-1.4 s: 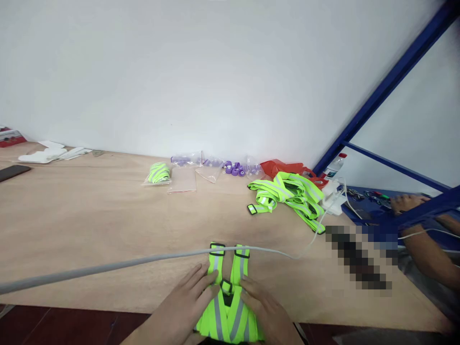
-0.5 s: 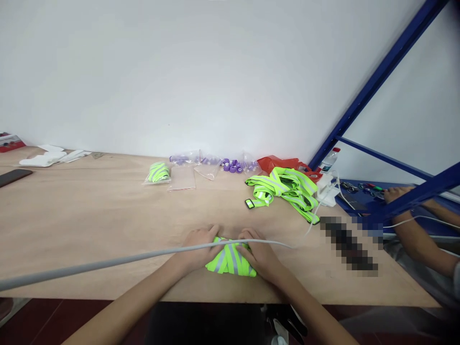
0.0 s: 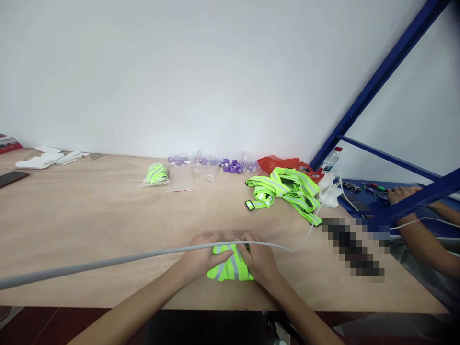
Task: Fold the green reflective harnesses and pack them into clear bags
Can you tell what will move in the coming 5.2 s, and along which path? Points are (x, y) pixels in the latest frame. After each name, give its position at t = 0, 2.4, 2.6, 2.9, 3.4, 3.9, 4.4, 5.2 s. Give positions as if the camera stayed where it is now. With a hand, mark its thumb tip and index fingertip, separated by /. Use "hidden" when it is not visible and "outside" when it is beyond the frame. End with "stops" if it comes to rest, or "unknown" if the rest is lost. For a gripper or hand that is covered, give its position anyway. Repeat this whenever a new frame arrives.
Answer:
green reflective harness: (230, 265) hidden (227, 243) (231, 244) (248, 252) (241, 259) (227, 277) (238, 300)
clear zip bag: (181, 179) (181, 179) (181, 179) (181, 179) (181, 178) (181, 178) (212, 216) (219, 248)

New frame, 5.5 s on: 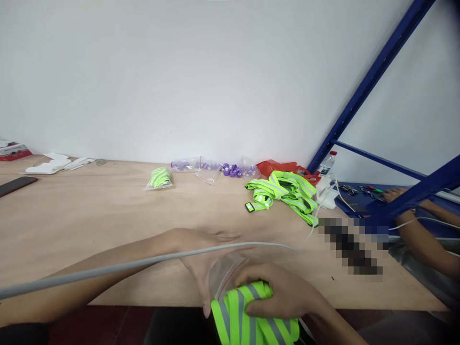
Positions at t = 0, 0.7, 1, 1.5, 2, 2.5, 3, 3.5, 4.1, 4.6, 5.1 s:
green reflective harness: (253, 317) (279, 300) (261, 261) (252, 280) (244, 276) (238, 275) (239, 277) (237, 280) (229, 253) (215, 252) (209, 251)
clear zip bag: (225, 271) (222, 251) (216, 249) (207, 261) (201, 257) (201, 254) (204, 253) (205, 259) (205, 247) stops
left hand: (228, 318)/(258, 251) (213, 284)/(240, 223) (212, 272)/(237, 222) (215, 281)/(238, 238) (224, 295)/(239, 246) (216, 290)/(227, 236) (221, 287)/(228, 245) (224, 301)/(229, 249) (220, 268)/(227, 233) (230, 269)/(236, 234) (229, 270)/(233, 232)
right hand: (246, 315)/(231, 293) (269, 281)/(252, 256) (261, 242)/(252, 240) (244, 261)/(235, 253) (235, 254)/(228, 254) (230, 256)/(225, 256) (234, 257)/(223, 247) (232, 260)/(221, 250) (240, 237)/(242, 240) (228, 247)/(228, 233) (229, 282)/(221, 250)

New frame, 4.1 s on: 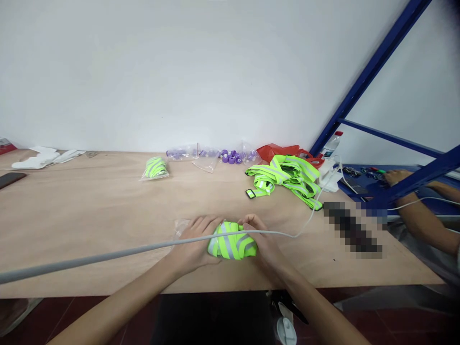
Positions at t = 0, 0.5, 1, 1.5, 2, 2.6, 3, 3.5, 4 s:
green reflective harness: (230, 241) (216, 241) (210, 240) (217, 235) (211, 224) (209, 245) (213, 247) (216, 244) (219, 248)
clear zip bag: (205, 238) (206, 238) (206, 239) (218, 234) (213, 221) (209, 241) (212, 243) (215, 241) (219, 245)
left hand: (221, 255)/(228, 221) (232, 257)/(237, 222) (231, 257)/(234, 220) (229, 252)/(230, 206) (221, 237)/(214, 208) (223, 240)/(222, 215) (222, 241)/(225, 225) (215, 216)/(224, 219) (220, 219)/(224, 220)
right hand: (242, 225)/(244, 228) (229, 236)/(229, 222) (231, 270)/(222, 239) (235, 251)/(226, 252) (224, 225)/(220, 231) (220, 239)/(212, 232) (223, 219)/(228, 222) (230, 217)/(227, 203) (229, 220)/(227, 221)

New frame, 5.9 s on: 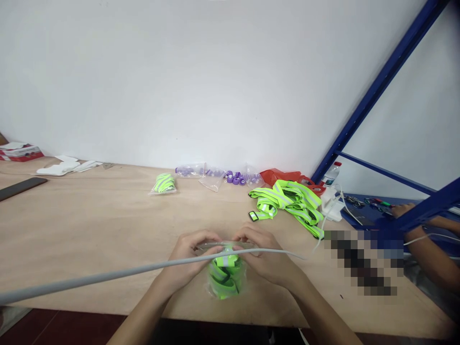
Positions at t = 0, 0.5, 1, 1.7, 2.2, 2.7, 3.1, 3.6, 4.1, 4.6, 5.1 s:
green reflective harness: (226, 271) (225, 275) (226, 276) (228, 276) (228, 277) (228, 277) (210, 215) (195, 216) (186, 189) (187, 185) (187, 185)
clear zip bag: (226, 269) (224, 273) (226, 275) (227, 274) (228, 275) (228, 275) (213, 215) (195, 218) (186, 191) (188, 187) (188, 187)
left hand: (222, 245)/(223, 246) (221, 247)/(222, 250) (227, 249)/(227, 250) (230, 249)/(227, 249) (231, 248)/(227, 252) (231, 249)/(229, 250) (205, 210)/(209, 212) (210, 242)/(219, 237) (193, 204)/(197, 203) (196, 185)/(194, 179) (197, 179)/(195, 172)
right hand: (234, 244)/(236, 248) (232, 246)/(234, 253) (231, 246)/(234, 254) (231, 247)/(233, 251) (231, 245)/(233, 252) (232, 244)/(232, 252) (241, 233)/(239, 220) (243, 240)/(240, 234) (242, 247)/(240, 244) (243, 246)/(239, 247) (243, 247)/(238, 250)

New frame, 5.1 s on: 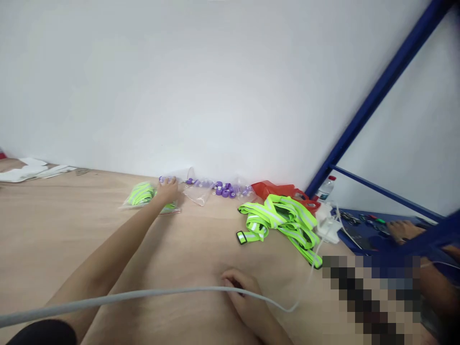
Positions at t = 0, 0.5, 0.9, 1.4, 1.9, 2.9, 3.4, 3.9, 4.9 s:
clear zip bag: (172, 186) (190, 215) (197, 223) (207, 207) (204, 205) stops
green reflective harness: (285, 217) (285, 217) (285, 217) (283, 215) (279, 214) (280, 213) (281, 212) (283, 210) (219, 222)
left hand: (181, 191)/(180, 183) (183, 231)/(192, 213) (196, 234)/(207, 227) (208, 220)/(219, 214) (209, 218)/(215, 211) (209, 218)/(216, 213) (209, 218)/(215, 213) (210, 219)/(215, 213) (205, 199)/(216, 200)
right hand: (226, 281)/(220, 284) (227, 279)/(220, 280) (236, 264)/(230, 263) (279, 207)/(280, 205) (277, 204)/(279, 201) (277, 210)/(278, 209) unknown

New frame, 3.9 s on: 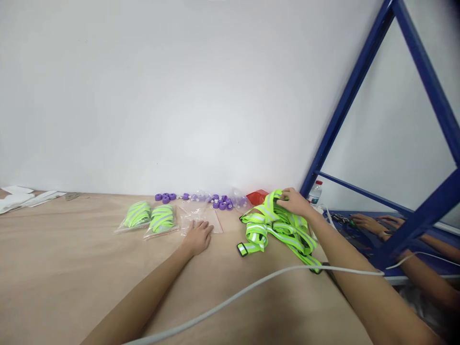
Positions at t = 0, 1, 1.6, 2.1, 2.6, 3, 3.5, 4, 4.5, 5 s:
green reflective harness: (279, 218) (222, 239) (190, 280) (210, 290) (193, 308) (169, 330) (190, 318) (193, 317) (193, 304) (198, 301)
left hand: (209, 234)/(214, 228) (208, 215)/(218, 215) (129, 230)/(140, 216) (161, 263)/(165, 237) (168, 286)/(181, 282) (118, 287)/(129, 279) (168, 273)/(180, 265) outside outside outside
right hand: (279, 201)/(280, 203) (243, 225)/(240, 227) (229, 262)/(222, 255) (227, 249)/(222, 242) (228, 304)/(198, 306) outside outside outside (268, 344)/(251, 294) (264, 301)/(255, 270)

